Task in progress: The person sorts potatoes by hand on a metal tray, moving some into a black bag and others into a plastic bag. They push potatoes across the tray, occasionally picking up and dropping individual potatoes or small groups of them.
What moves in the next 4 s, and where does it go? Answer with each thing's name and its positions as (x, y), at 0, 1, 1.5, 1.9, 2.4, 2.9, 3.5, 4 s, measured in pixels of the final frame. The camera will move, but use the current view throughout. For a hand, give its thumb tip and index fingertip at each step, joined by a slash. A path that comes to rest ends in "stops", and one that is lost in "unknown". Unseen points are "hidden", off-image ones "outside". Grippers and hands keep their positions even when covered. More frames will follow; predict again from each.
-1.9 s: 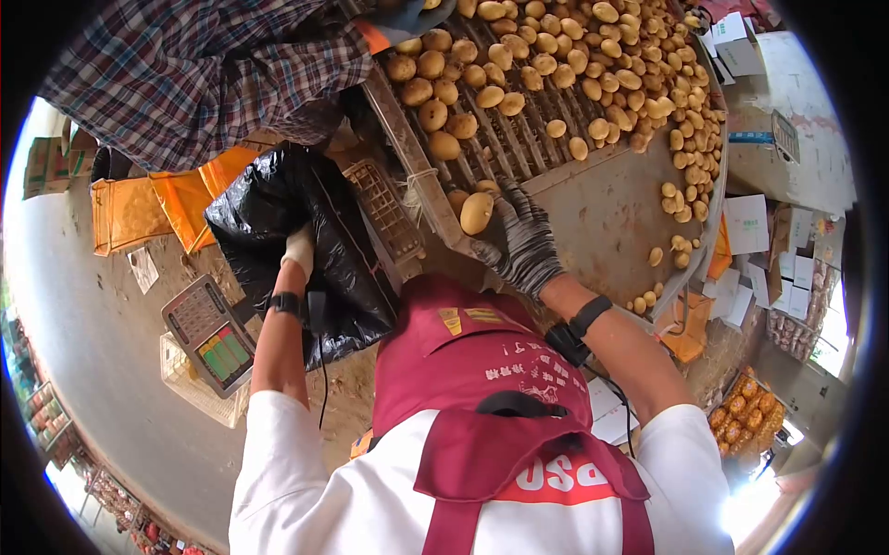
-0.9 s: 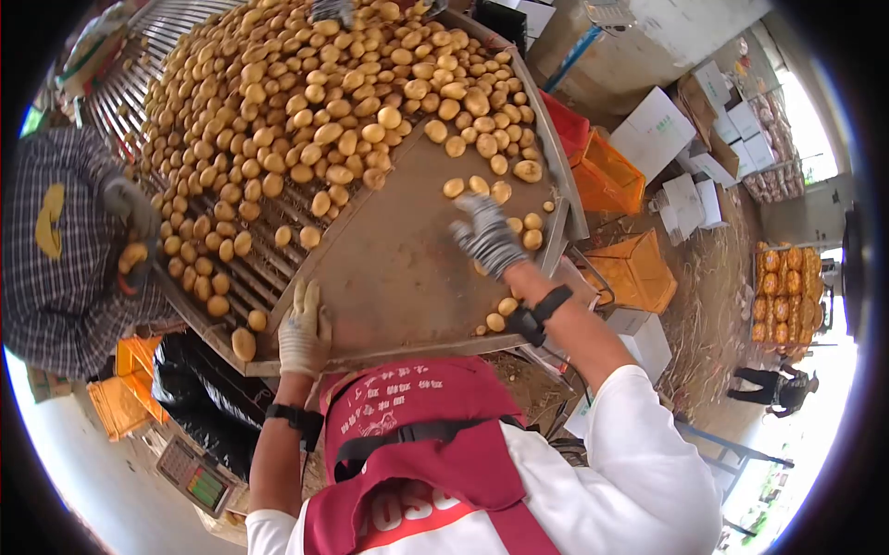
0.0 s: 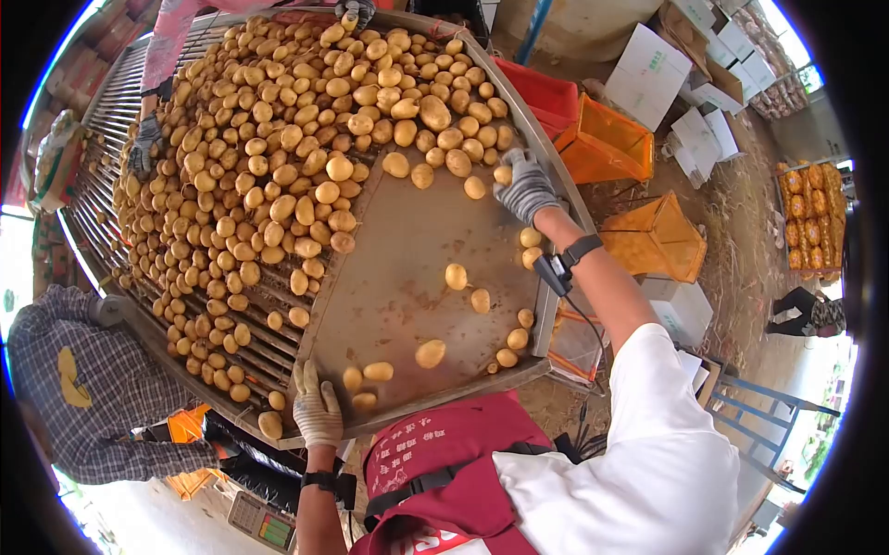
pair of potatoes: hidden (310, 367) (246, 484) hidden hidden hidden hidden hidden
round potato: hidden hidden hidden (289, 227) (356, 306) (403, 372) hidden hidden
right hand: (497, 187)/(503, 157) (294, 343)/(283, 347) (246, 482)/(246, 461) (287, 238)/(275, 212) (391, 366)/(361, 337) (447, 376)/(434, 363) (484, 354)/(469, 322) (444, 344)/(425, 328)

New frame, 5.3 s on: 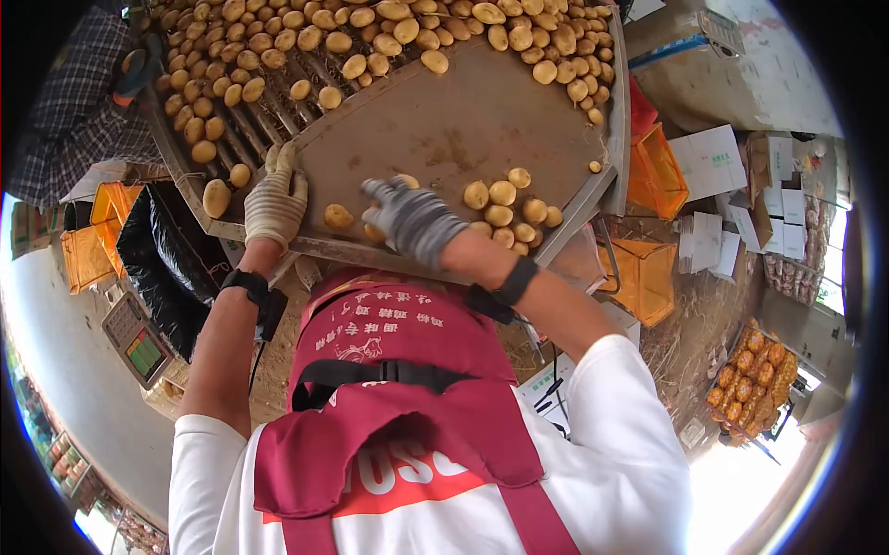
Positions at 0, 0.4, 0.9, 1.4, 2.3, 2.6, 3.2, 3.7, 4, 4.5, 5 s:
oval potato: (375, 229) (406, 197) hidden hidden hidden hidden hidden hidden hidden hidden hidden
handful of four potatoes: hidden hidden hidden (487, 179) (256, 177) (123, 297) hidden hidden hidden hidden hidden
left hand: (295, 176)/(288, 146) (295, 175)/(288, 147) (297, 174)/(289, 142) (294, 174)/(286, 146) (280, 177)/(268, 147) (296, 194)/(280, 161) (292, 174)/(283, 144) stops
right hand: (380, 233)/(364, 209) (399, 212)/(399, 183) (511, 198)/(514, 180) (485, 206)/(479, 162) (251, 129)/(230, 165) (101, 258)/(122, 263) (545, 87)/(531, 87) (502, 230)/(510, 201) (496, 160)/(512, 134) (534, 54)/(550, 43) (525, 62)/(560, 47)

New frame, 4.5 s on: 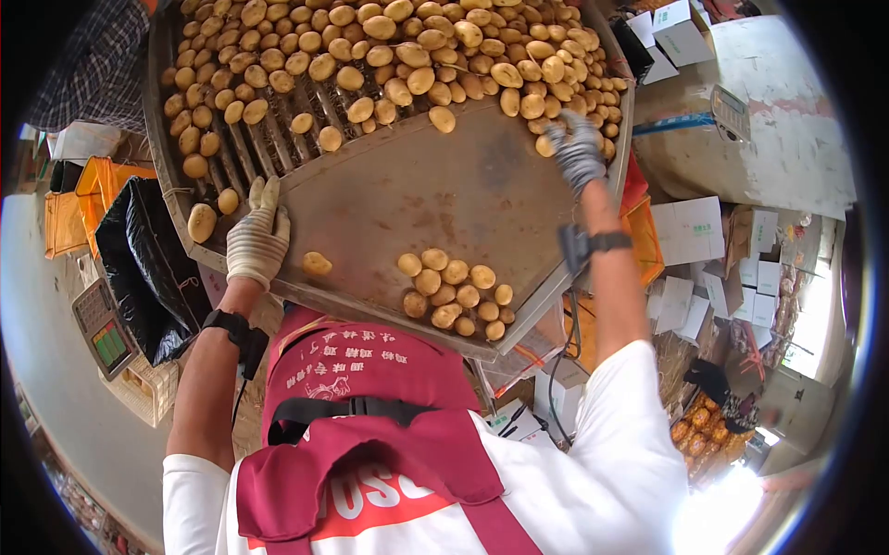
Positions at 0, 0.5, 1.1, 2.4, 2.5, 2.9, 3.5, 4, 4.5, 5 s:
handful of potatoes: hidden hidden hidden hidden hidden (531, 245) (409, 246) (185, 281) hidden hidden
left hand: (277, 212)/(270, 177) (279, 214)/(277, 178) (279, 213)/(275, 178) (277, 211)/(270, 177) (278, 211)/(270, 176) (279, 211)/(271, 178) (278, 215)/(269, 181) (274, 224)/(267, 202) (267, 201)/(255, 175) (266, 204)/(257, 178)
right hand: (543, 128)/(561, 117) (532, 131)/(569, 119) (429, 287)/(428, 255) (557, 208)/(559, 204) (546, 233)/(553, 222) (518, 248)/(522, 228) (412, 255)/(411, 225) (164, 270)/(189, 221) (449, 261)/(457, 215) (456, 305)/(480, 268)

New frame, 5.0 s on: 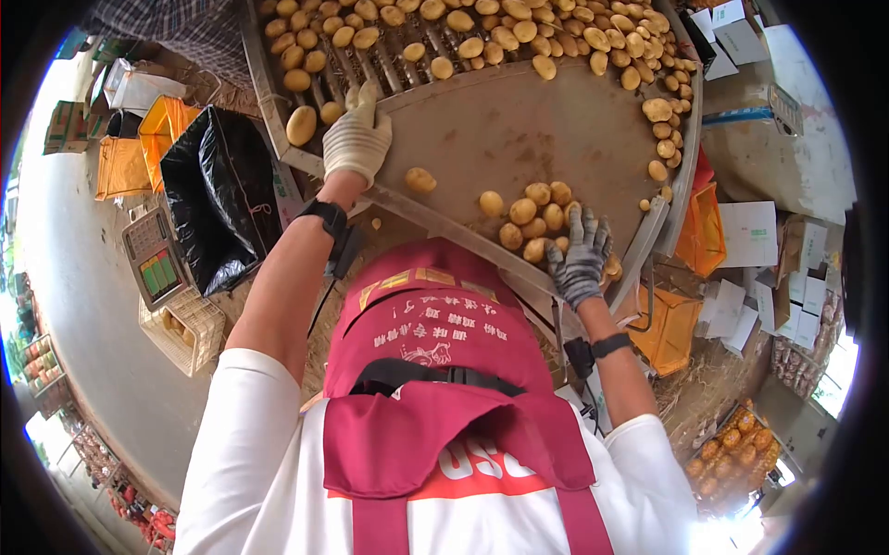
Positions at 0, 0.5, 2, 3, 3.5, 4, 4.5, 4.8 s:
small round potato: hidden (493, 231) (493, 231) (493, 231) (493, 231) (493, 231) (493, 231) (485, 255)
left hand: (378, 111)/(369, 89) (343, 322)/(341, 301) (386, 377)/(373, 360) (381, 376)/(367, 359) (377, 364)/(362, 349) (407, 351)/(390, 338) (421, 300)/(416, 301) (420, 297)/(423, 298)
right hand: (550, 244)/(576, 207) (539, 224)/(562, 204) (537, 226)/(559, 206) (542, 226)/(560, 209) (537, 228)/(561, 207) (461, 313)/(460, 285) (471, 258)/(471, 237) (486, 239)/(493, 220)

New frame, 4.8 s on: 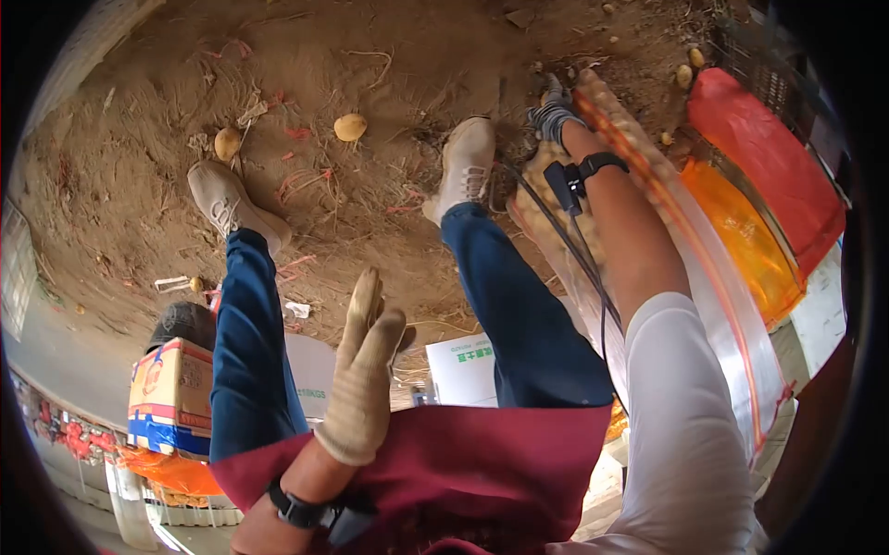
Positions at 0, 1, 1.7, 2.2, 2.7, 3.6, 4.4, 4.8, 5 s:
small round potato: (529, 149) (397, 353) (393, 361) (391, 366) (272, 526) hidden hidden hidden hidden
round yellow potato: (350, 128) hidden hidden (383, 500) hidden hidden hidden hidden hidden
potato with a stem: outside outside (227, 88) (291, 508) hidden hidden hidden hidden hidden
lumpy potato: (228, 143) (228, 143) (230, 239) (282, 436) hidden hidden hidden hidden hidden
left hand: (388, 314)/(376, 271) (357, 270)/(341, 230) (451, 376)/(462, 333) (384, 388)/(397, 356) unknown
right hand: (525, 106)/(552, 80) (290, 59)/(284, 47) (206, 171)/(212, 138) (341, 447)/(325, 358) unknown

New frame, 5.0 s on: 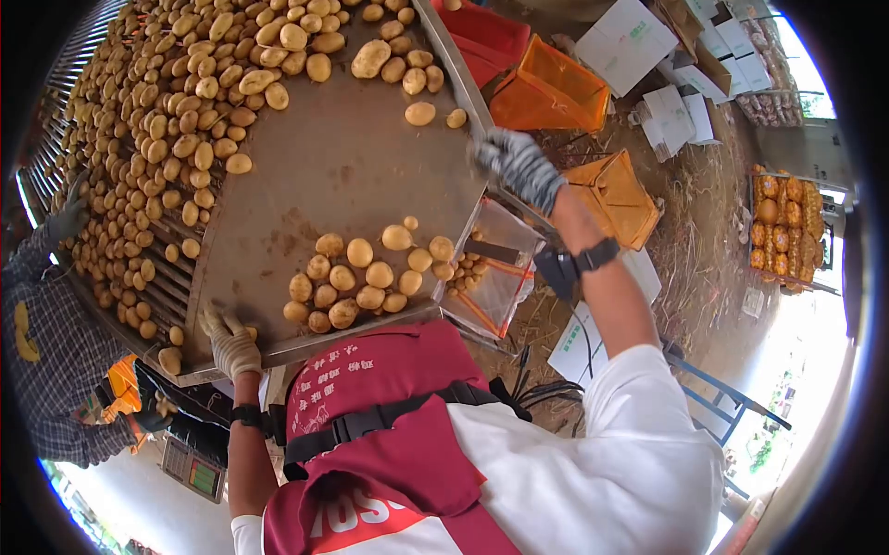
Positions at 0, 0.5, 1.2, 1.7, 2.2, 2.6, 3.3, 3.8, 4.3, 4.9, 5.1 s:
flat metal bar: (493, 253) (478, 251) (472, 216) (378, 172) stops
handful of three potatoes: hidden hidden hidden hidden hidden (394, 236) (285, 297) (188, 391) (181, 450) hidden hidden
yellow potato: hidden hidden hidden hidden hidden hidden hidden hidden hidden (259, 312) (217, 341)
left hand: (227, 310)/(208, 304) (227, 312)/(211, 306) (227, 314)/(208, 306) (223, 314)/(203, 309) (224, 313)/(204, 308) (232, 313)/(211, 305) (243, 344)/(242, 322) (158, 364)/(176, 350) (166, 449)/(168, 433) (171, 358)/(181, 327) (201, 349)/(208, 318)
right hand: (479, 148)/(480, 155) (501, 267)/(497, 257) (547, 237)/(538, 215) (405, 220)/(383, 208) (357, 270)/(343, 245) (395, 254)/(376, 236) (284, 320)/(275, 292) (171, 413)/(154, 363) (255, 305)/(251, 286) (268, 319)/(245, 301) (220, 347)/(201, 314)

